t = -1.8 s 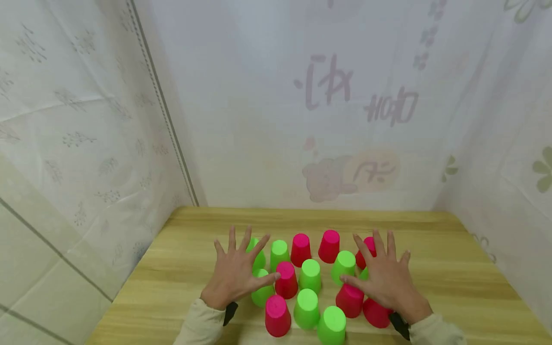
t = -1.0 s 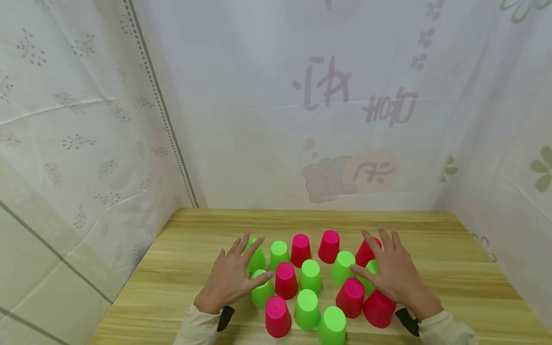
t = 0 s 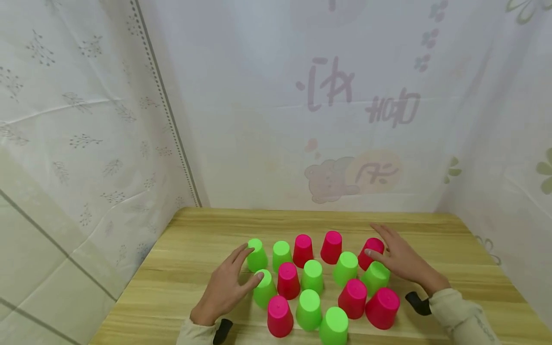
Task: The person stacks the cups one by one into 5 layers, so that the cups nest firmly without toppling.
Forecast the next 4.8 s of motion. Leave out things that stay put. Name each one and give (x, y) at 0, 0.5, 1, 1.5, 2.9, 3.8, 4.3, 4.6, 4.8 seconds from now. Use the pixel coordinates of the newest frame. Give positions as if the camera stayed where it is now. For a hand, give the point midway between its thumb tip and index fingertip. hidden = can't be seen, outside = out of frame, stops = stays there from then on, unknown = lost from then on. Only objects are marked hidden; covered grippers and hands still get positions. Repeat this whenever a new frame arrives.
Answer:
pink plastic cup: (371, 253) (371, 253) (371, 253) (369, 252) (358, 222) (341, 215) stops
left hand: (252, 263) (250, 269) (259, 279) (262, 282) (260, 282) (260, 283) (259, 284) (258, 282) (257, 279)
right hand: (363, 239) (363, 241) (364, 245) (365, 246) (351, 214) (335, 208) (336, 207) (342, 209) (349, 214)

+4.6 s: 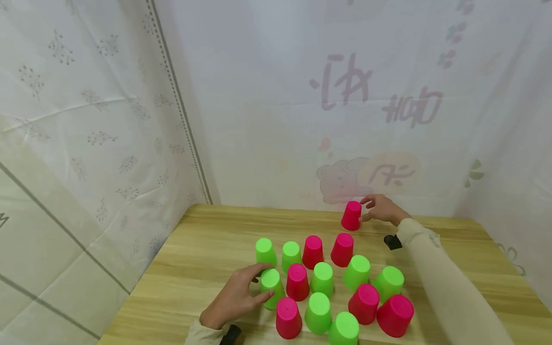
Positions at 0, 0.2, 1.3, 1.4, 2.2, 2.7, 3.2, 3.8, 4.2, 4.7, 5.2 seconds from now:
green plastic cup: (273, 288) (271, 286) (287, 239) (289, 230) (314, 212) (318, 212) (319, 217) (320, 220) (326, 218) (332, 214) (331, 215)
left hand: (267, 283) (266, 279) (282, 235) (285, 227) (311, 206) (315, 206) (318, 210) (318, 215) (320, 209) (321, 206) (313, 205)
right hand: (354, 212) (362, 217) (390, 285) (392, 286) (395, 294) (395, 294) (389, 288) (389, 289) (388, 291) (389, 291) (389, 301)

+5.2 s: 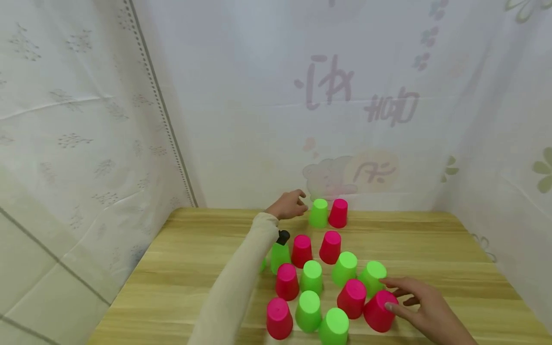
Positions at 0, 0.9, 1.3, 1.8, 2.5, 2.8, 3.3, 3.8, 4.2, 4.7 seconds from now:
pink plastic cup: (380, 311) (381, 311) (382, 310) (384, 293) (375, 247) (367, 228) (364, 220) (359, 216) stops
green plastic cup: (262, 265) (262, 265) (262, 265) (255, 259) (256, 261) (256, 261) (255, 260) (256, 258) (256, 256) (260, 243)
left hand: (301, 204) (262, 224) (250, 244) (246, 251) (248, 253) (249, 254) (249, 255) (249, 255) (248, 253) (251, 239)
right hand: (376, 294) (379, 305) (379, 302) (383, 286) (373, 238) (364, 220) (360, 213) (355, 209) stops

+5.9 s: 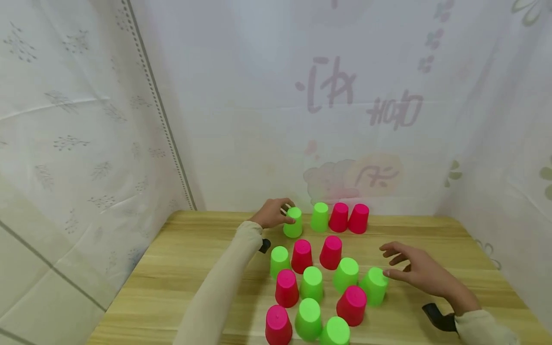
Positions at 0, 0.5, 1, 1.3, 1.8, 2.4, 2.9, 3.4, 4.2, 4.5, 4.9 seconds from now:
green plastic cup: (373, 287) (373, 287) (374, 286) (373, 284) (373, 284) (371, 272) (376, 248) (379, 235) (378, 224) stops
left hand: (288, 216) (292, 214) (291, 209) (287, 210) (279, 220) (274, 257) (274, 261) (273, 262) (271, 261) (271, 259) (269, 250)
right hand: (375, 262) (364, 272) (364, 277) (367, 279) (368, 278) (366, 264) (372, 242) (374, 229) (374, 217) (375, 215) (375, 212)

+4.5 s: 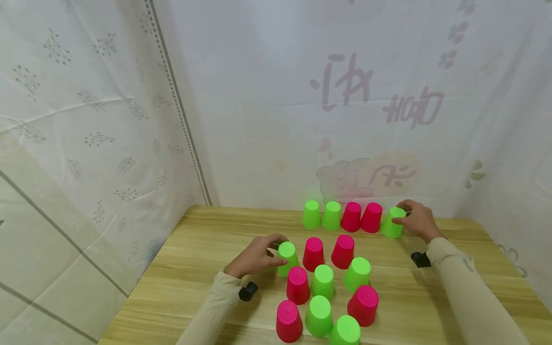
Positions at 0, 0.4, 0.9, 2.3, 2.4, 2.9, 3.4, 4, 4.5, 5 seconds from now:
green plastic cup: (287, 258) (287, 251) (290, 238) (320, 196) stops
pink plastic cup: (363, 306) (363, 306) (363, 306) (363, 306) (363, 306) (362, 305) (361, 306) (360, 305) (363, 296) (360, 276)
left hand: (282, 255) (281, 247) (284, 234) (315, 189) (315, 188) (316, 188) (310, 193) (298, 224) (295, 266) (295, 282)
right hand: (390, 215) (390, 213) (393, 213) (362, 286) (361, 294) (356, 300) (353, 300) (354, 297) (358, 287) (355, 266)

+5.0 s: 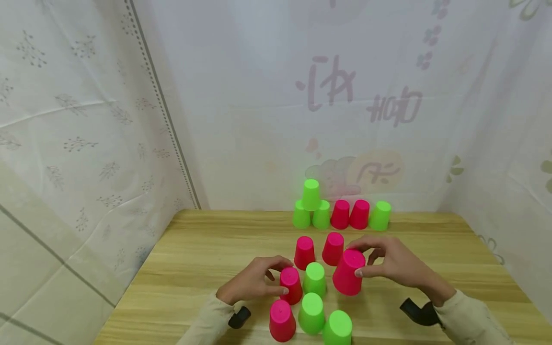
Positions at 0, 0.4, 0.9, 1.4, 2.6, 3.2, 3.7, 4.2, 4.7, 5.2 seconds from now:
pink plastic cup: (349, 272) (346, 243) (341, 220) (340, 207) (333, 195) stops
pink plastic cup: (292, 286) (291, 285) (291, 285) (290, 286) (291, 286) (290, 280) (290, 261) (316, 227) (343, 207) (353, 197)
left hand: (286, 282) (287, 282) (287, 281) (287, 281) (287, 282) (284, 273) (284, 255) (311, 220) (340, 200) (350, 189)
right hand: (345, 262) (341, 235) (335, 211) (334, 198) (327, 185) (337, 184) (348, 206) (346, 252) (343, 267) (342, 271)

